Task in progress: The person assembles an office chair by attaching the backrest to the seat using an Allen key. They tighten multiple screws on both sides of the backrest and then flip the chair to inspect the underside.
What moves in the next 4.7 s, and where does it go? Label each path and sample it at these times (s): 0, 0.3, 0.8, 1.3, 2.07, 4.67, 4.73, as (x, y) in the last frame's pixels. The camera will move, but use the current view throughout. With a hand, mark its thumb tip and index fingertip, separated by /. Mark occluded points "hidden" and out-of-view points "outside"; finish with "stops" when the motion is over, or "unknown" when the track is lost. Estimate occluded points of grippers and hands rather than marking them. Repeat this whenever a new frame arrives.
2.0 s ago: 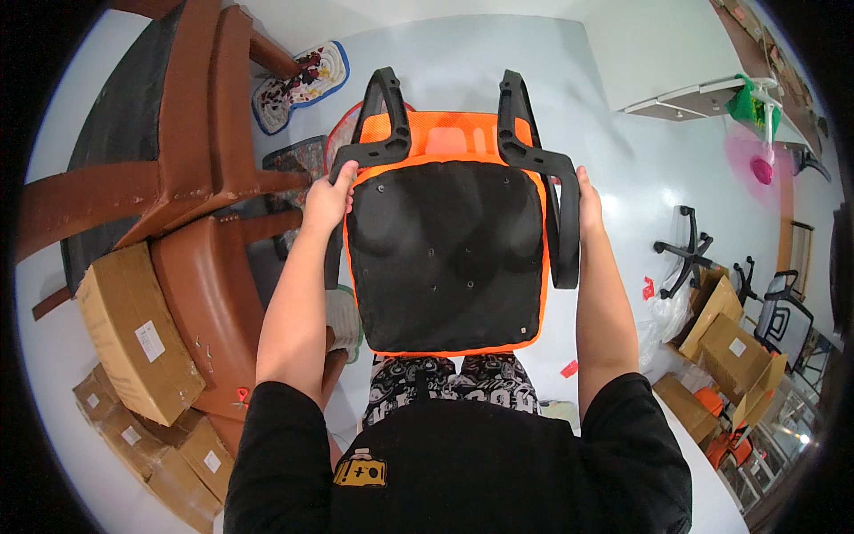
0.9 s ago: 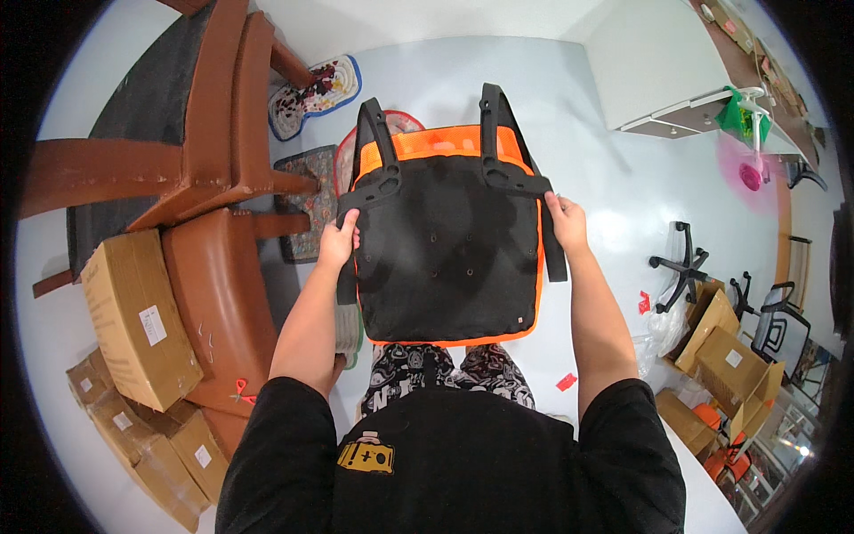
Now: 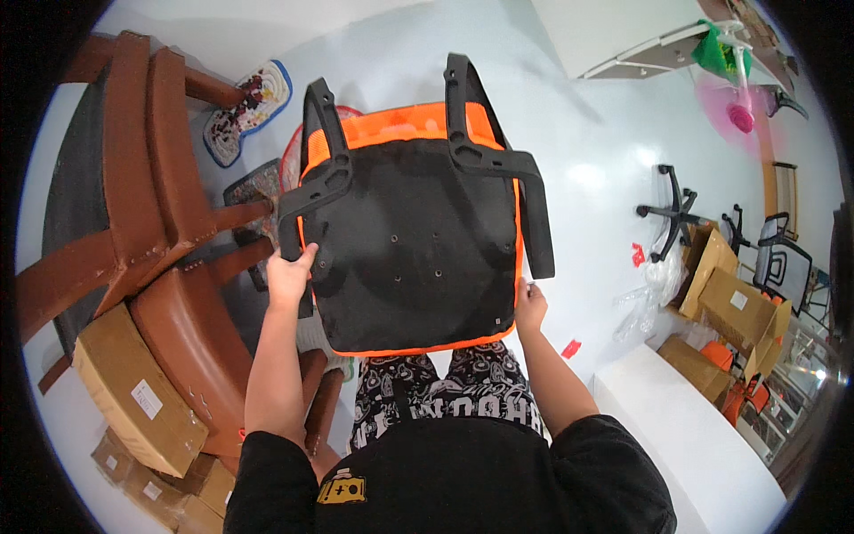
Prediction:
orange backrest with black armrests: (398, 125) (393, 126) (401, 128) (399, 129) (472, 192) (465, 205) (461, 207)
left hand: (314, 245)/(305, 255) (314, 250)/(304, 261) (316, 246)/(305, 256) (318, 270)/(310, 276) (310, 290)/(321, 306) (471, 104)/(433, 72) (479, 81)/(445, 55)
right hand: (521, 277)/(520, 291) (516, 266)/(505, 270) (532, 277)/(518, 274) (554, 283)/(542, 283) (544, 276)/(542, 291) (444, 349)/(440, 352) (440, 345)/(437, 348)

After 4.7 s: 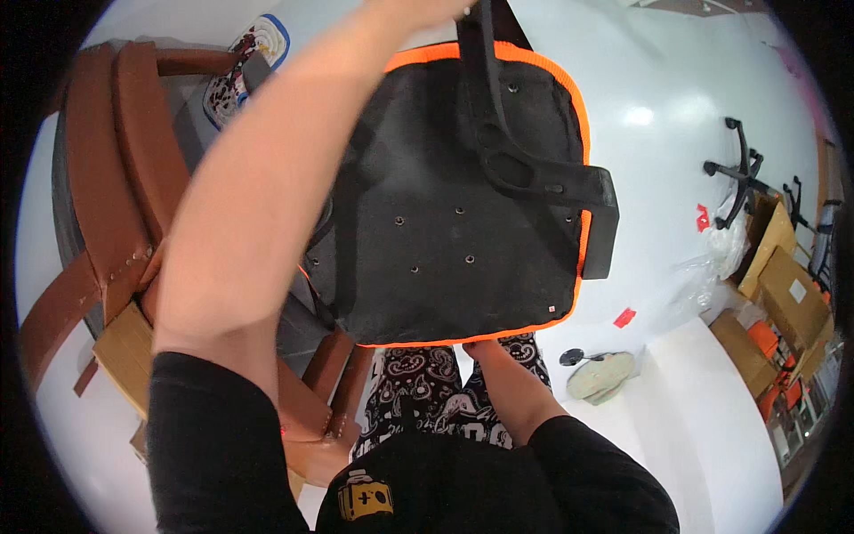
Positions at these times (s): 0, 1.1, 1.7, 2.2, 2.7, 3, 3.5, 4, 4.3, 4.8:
black chair seat with orange trim: (443, 207) (417, 204) (405, 211) (454, 217) (429, 205) (449, 198) (457, 176) (416, 152) (426, 131) (459, 122)
orange backrest with black armrests: (499, 150) (424, 161) (487, 220) (495, 223) (492, 198) (542, 200) (548, 174) (476, 58) (517, 41) (567, 65)
left hand: outside outside (410, 2)/outside (486, 6)/outside (249, 277)/(243, 263) (274, 299)/(291, 276) (242, 213)/(231, 210) (456, 272)/(447, 267) (470, 251)/(462, 244) (464, 255)/(453, 248)
right hand: (478, 313)/(474, 317) (465, 291)/(459, 298) (453, 276)/(446, 285) (492, 316)/(485, 326) (643, 239)/(633, 238) (621, 240)/(611, 238) (592, 265)/(585, 258) (561, 37)/(586, 11) (568, 40)/(605, 13) (614, 84)/(644, 71)

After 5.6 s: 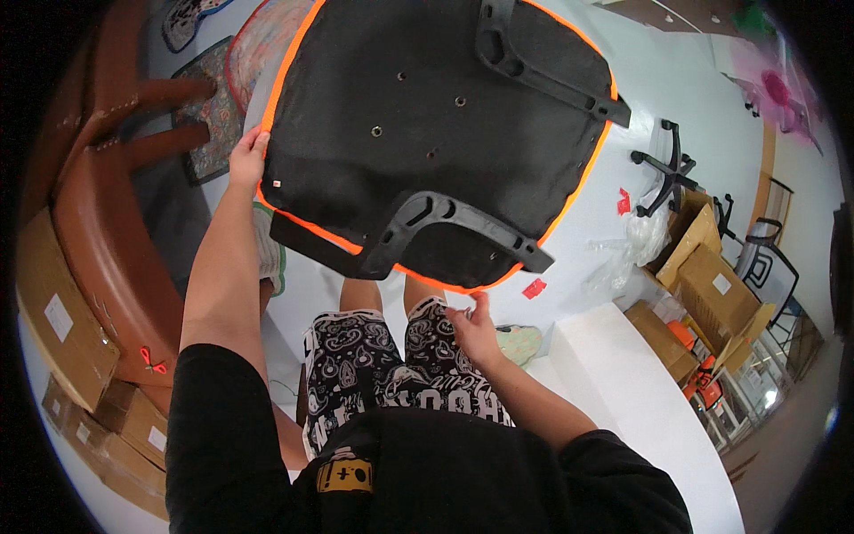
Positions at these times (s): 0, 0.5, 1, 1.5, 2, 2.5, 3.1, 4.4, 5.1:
black chair seat with orange trim: (427, 127) (415, 136) (398, 158) (321, 212) (333, 216) (269, 236) (251, 237) (251, 223) (213, 162)
orange backrest with black armrests: (427, 211) (407, 220) (403, 249) (421, 223) (441, 223) (381, 240) (357, 231) (359, 179) (327, 159)
left hand: (265, 131)/(265, 126) (250, 129)/(249, 125) (265, 109)/(258, 105) (220, 128)/(200, 126) (239, 339)/(219, 328) (246, 332)/(256, 294) (226, 304)/(229, 291) (231, 272)/(256, 285) (216, 269)/(243, 278)
right hand: (448, 306)/(465, 290) (595, 58)/(608, 61) (588, 142)/(604, 146) (537, 214)/(531, 229) (493, 171)/(499, 164) (490, 185)/(497, 160) (436, 200)/(474, 172) (460, 134)/(493, 131) (457, 75)/(477, 112)

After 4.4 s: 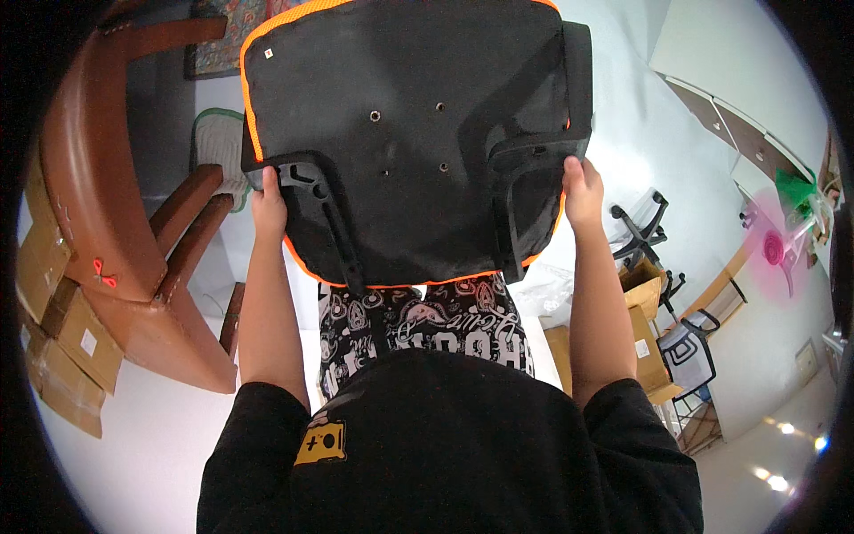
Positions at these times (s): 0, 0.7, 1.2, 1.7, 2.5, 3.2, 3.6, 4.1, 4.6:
black chair seat with orange trim: (407, 140) (440, 69) (440, 69) (440, 69) (440, 69) (440, 69) (440, 69) (440, 69) (414, 94)
orange backrest with black armrests: (510, 158) (517, 143) (481, 123) (543, 104) (488, 85) (536, 73) (536, 73) (536, 73) (509, 85)
single silver screw: hidden hidden hidden hidden hidden hidden (490, 82) (493, 184) hidden
left hand: (266, 164)/(275, 185) (252, 154)/(263, 174) (232, 122)/(247, 148) (287, 68)/(287, 101) (328, 135)/(287, 118) (391, 123)/(353, 99) (387, 118)/(377, 87) (444, 206)/(444, 194) (368, 187)/(383, 191)
right hand: (563, 156)/(569, 158) (585, 114)/(577, 144) (558, 105)/(556, 123) (594, 103)/(584, 111) (563, 78)/(580, 94) (509, 92)/(500, 75) (493, 92)/(488, 71) (498, 181)/(503, 172) (492, 179)/(502, 177)

